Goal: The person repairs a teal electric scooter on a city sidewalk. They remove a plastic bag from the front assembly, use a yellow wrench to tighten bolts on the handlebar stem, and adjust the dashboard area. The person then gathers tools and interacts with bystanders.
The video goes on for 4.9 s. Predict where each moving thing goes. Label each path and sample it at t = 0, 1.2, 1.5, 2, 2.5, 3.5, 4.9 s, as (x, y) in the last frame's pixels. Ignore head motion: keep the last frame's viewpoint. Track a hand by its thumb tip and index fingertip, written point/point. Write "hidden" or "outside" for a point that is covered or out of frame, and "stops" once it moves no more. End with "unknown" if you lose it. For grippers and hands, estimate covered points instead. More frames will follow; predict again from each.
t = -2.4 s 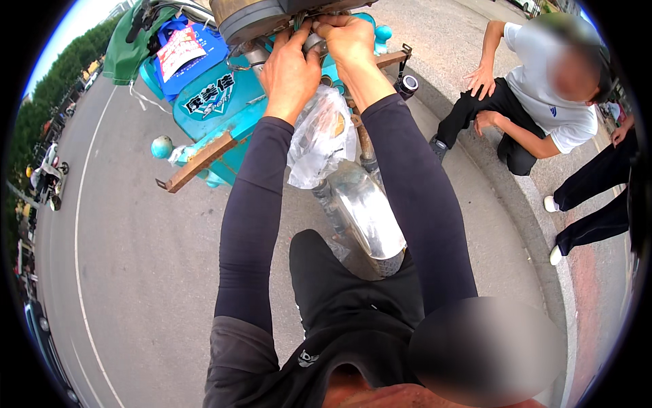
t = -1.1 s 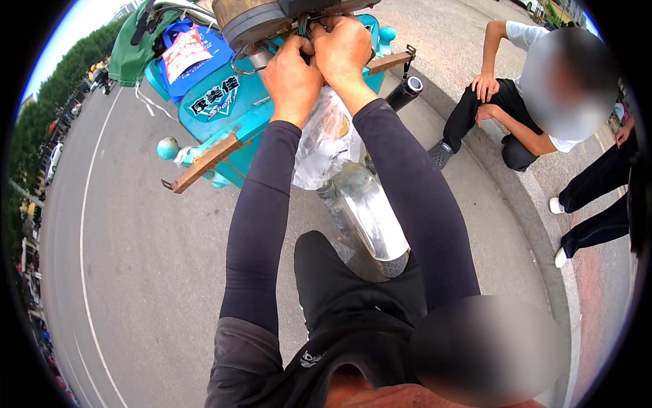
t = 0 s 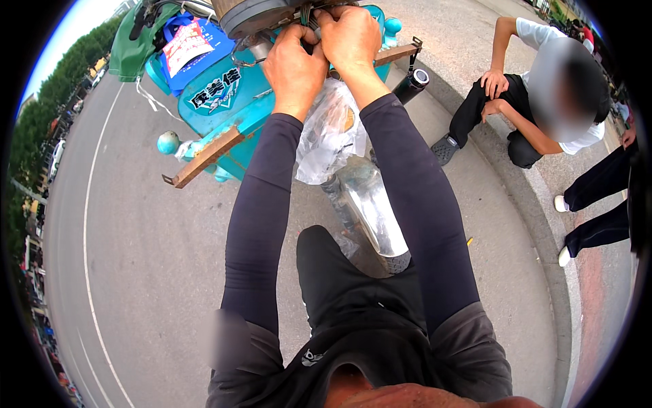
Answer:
left hand: (324, 40)/(311, 42) (324, 37)/(304, 25) (323, 36)/(302, 23) (322, 39)/(298, 23) (319, 39)/(299, 24) (326, 43)/(308, 23) (324, 41)/(306, 23)

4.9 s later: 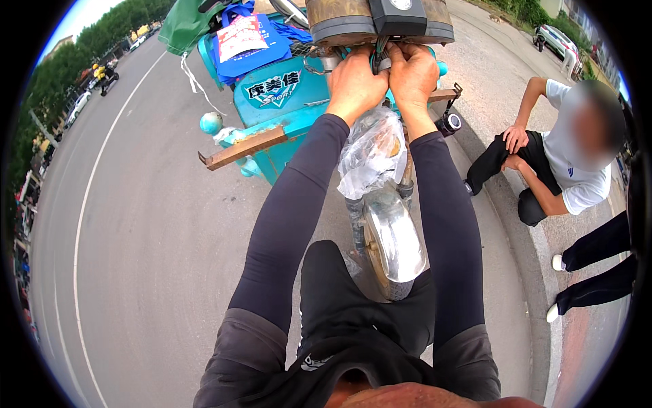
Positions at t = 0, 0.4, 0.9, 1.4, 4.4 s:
left hand: (384, 70)/(370, 48) (383, 68)/(366, 47) (381, 67)/(367, 46) (382, 66)/(366, 46) (338, 74)/(339, 58)
right hand: (388, 44)/(394, 46) (385, 46)/(393, 45) (384, 43)/(392, 42) (385, 42)/(393, 42) (447, 298)/(450, 293)

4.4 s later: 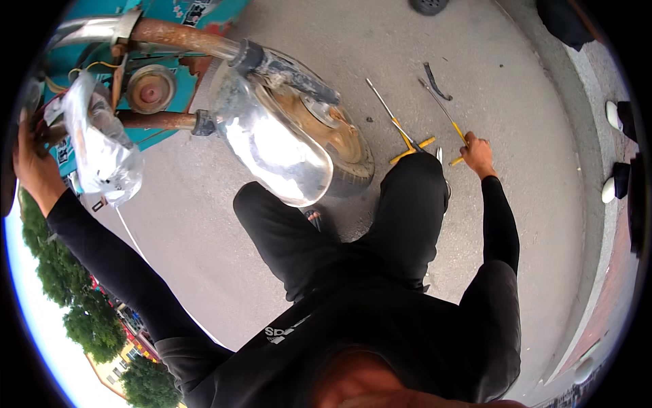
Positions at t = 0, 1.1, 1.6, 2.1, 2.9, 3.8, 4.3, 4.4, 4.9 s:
yellow T-handle socket wrench: (454, 125) (107, 59) (80, 68) (73, 83) (95, 74) (82, 99) (77, 104) (90, 88) (73, 104)
right hand: (465, 147)/(469, 140) (145, 97)/(152, 57) (106, 106)/(117, 66) (104, 125)/(109, 82) (126, 72)/(110, 87) (113, 124)/(95, 91) (101, 127)/(99, 112) (113, 105)/(131, 60) (126, 118)/(88, 99)

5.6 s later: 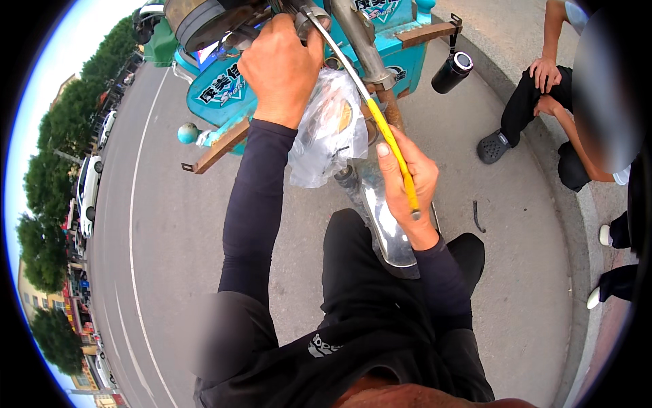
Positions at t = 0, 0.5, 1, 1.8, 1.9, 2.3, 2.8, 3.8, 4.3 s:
yellow T-handle socket wrench: (371, 104) (368, 103) (370, 107) (410, 121) (401, 117) (369, 104) (371, 102) (376, 110) (374, 128)
left hand: (322, 24)/(292, 31) (328, 25)/(293, 30) (327, 25)/(292, 30) (327, 19)/(293, 18) (326, 20)/(292, 21) (327, 20)/(290, 27) (328, 21)/(292, 29) (315, 25)/(293, 23) (319, 25)/(290, 22)
right hand: (378, 147)/(385, 129) (371, 142)/(379, 121) (385, 143)/(364, 128) (415, 163)/(408, 142) (408, 160)/(412, 136) (380, 151)/(391, 121) (383, 148)/(392, 116) (393, 148)/(374, 128) (396, 165)/(368, 142)

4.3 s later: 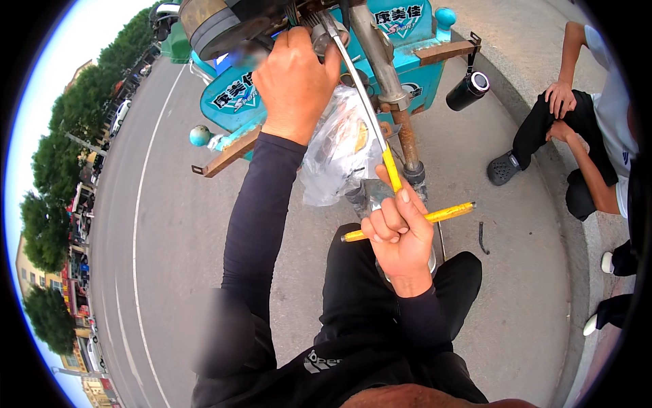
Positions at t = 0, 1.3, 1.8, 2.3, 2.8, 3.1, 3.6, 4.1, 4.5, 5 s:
yellow T-handle socket wrench: (387, 153) (395, 129) (399, 130) (400, 132) (391, 134) (413, 156) (391, 130) (388, 126) (388, 131) (393, 133)
right hand: (406, 193)/(379, 166) (399, 170)/(408, 140) (403, 173)/(407, 148) (411, 170)/(395, 147) (406, 176)/(385, 149) (410, 203)/(422, 173) (401, 179)/(409, 143) (397, 176)/(403, 139) (397, 175)/(402, 140) (399, 178)/(409, 144)

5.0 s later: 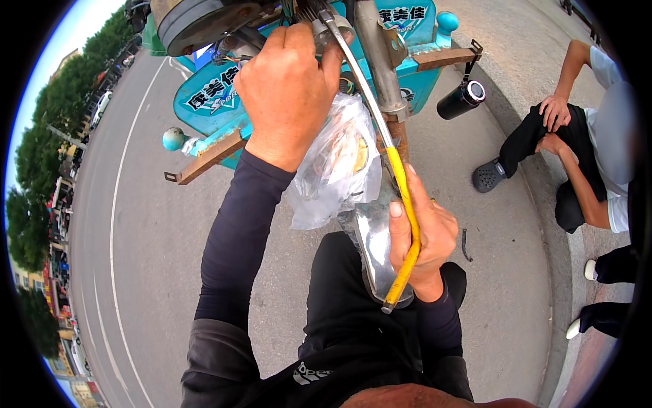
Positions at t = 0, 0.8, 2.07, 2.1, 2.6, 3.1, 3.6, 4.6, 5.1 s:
yellow T-handle socket wrench: (392, 151) (392, 153) (391, 150) (392, 150) (395, 151) (394, 147) (486, 295) (460, 290) (454, 271)
small round silver lamp: (334, 31) (333, 29) (333, 31) (333, 30) (331, 31) (339, 30) (329, 34) (327, 34) (313, 39)
left hand: (339, 43)/(308, 31) (330, 42)/(308, 30) (336, 43)/(309, 32) (336, 43)/(309, 32) (335, 45)/(310, 31) (342, 46)/(312, 28) (333, 50)/(324, 8) (334, 50)/(314, 12) (326, 57)/(296, 20)
right hand: (395, 201)/(409, 165) (390, 202)/(399, 166) (395, 201)/(399, 165) (395, 202)/(399, 165) (402, 198)/(394, 159) (400, 203)/(398, 161) (479, 307)/(487, 299) (450, 309)/(460, 298) (437, 313)/(436, 313)

